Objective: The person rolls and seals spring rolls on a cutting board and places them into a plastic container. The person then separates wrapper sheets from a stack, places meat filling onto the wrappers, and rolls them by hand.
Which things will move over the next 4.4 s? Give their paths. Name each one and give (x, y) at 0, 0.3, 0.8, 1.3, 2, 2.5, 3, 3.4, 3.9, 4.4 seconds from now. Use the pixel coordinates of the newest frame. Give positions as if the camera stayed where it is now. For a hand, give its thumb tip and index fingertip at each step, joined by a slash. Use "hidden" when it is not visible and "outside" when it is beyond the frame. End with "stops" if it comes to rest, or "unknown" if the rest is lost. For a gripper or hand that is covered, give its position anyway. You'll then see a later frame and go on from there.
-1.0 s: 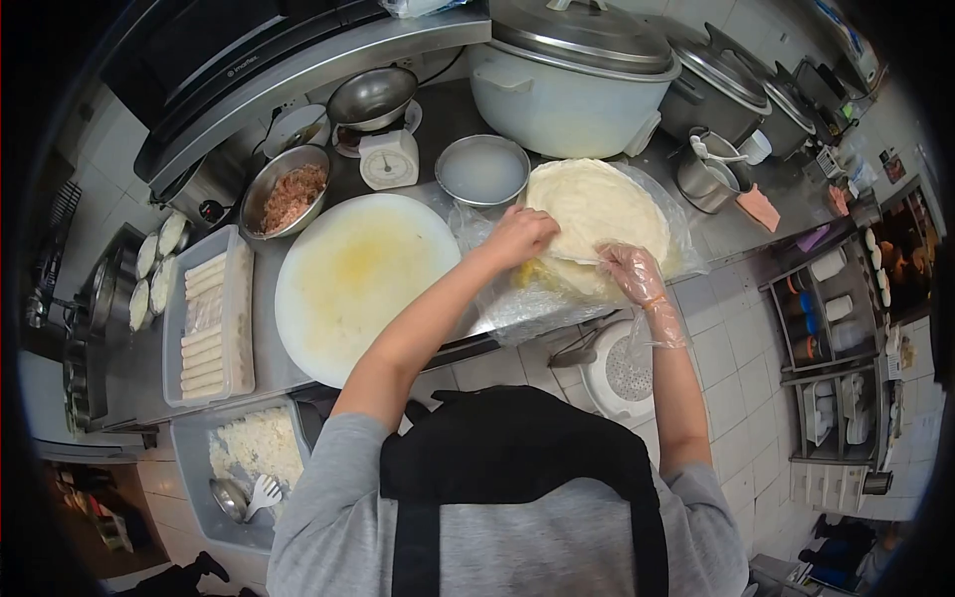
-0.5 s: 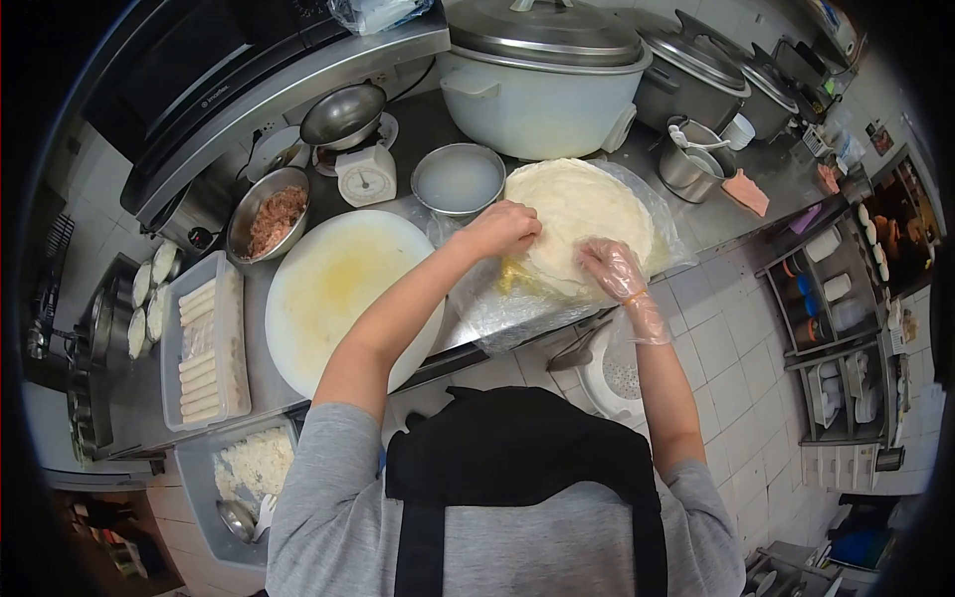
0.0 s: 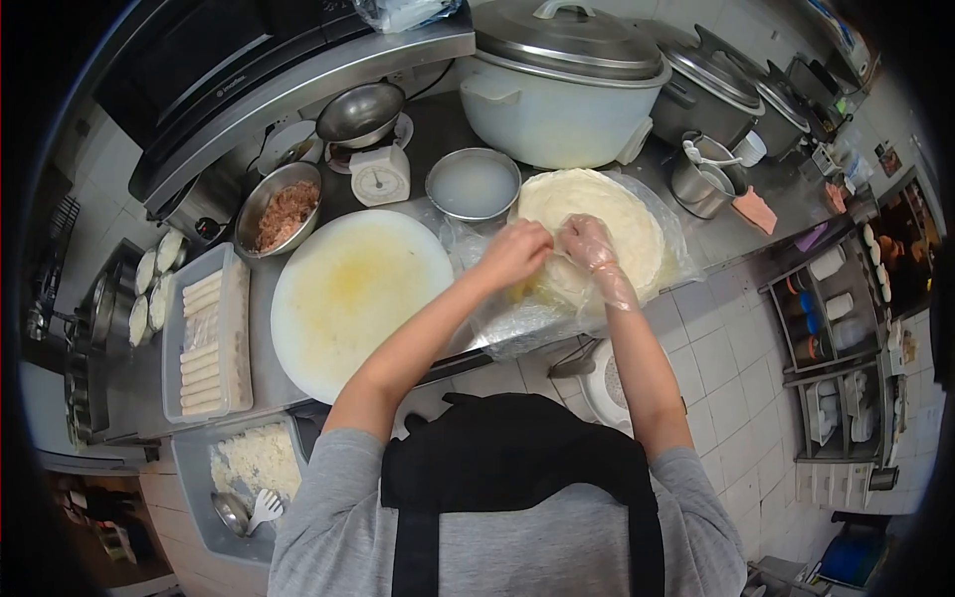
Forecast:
thin round spring roll wrapper: (592, 227) (586, 234) (586, 244) (590, 240) (648, 200) (633, 178) (603, 239) (621, 237) (712, 189) (750, 129)
left hand: (547, 253)/(547, 245) (540, 262)/(555, 255) (548, 261)/(570, 248) (561, 275)/(572, 258) (566, 292)/(569, 263) (564, 217)/(534, 169) (598, 221)/(593, 217) (571, 219)/(566, 210) (538, 208)/(533, 190) (556, 244)/(561, 227)
right hand: (563, 233)/(567, 233) (566, 233)/(570, 238) (575, 242)/(587, 241) (621, 208)/(626, 210) (728, 153)/(721, 142) (684, 115)/(666, 106) (603, 228)/(581, 188) (627, 194)/(634, 190) (756, 154)/(757, 160) (795, 90)/(804, 94)

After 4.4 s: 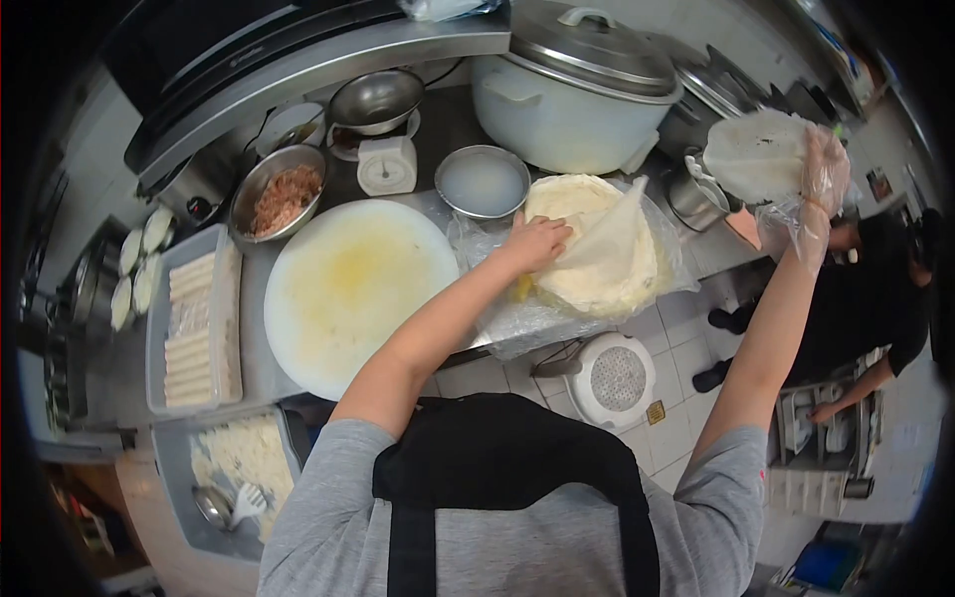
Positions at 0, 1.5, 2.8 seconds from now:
thin round spring roll wrapper: (758, 155) (309, 319) (306, 336)
left hand: (563, 248)/(568, 231) (277, 278)/(306, 232) (333, 291)/(348, 211)
right hand: (805, 126)/(812, 129) (344, 266)/(334, 229) (339, 266)/(321, 239)

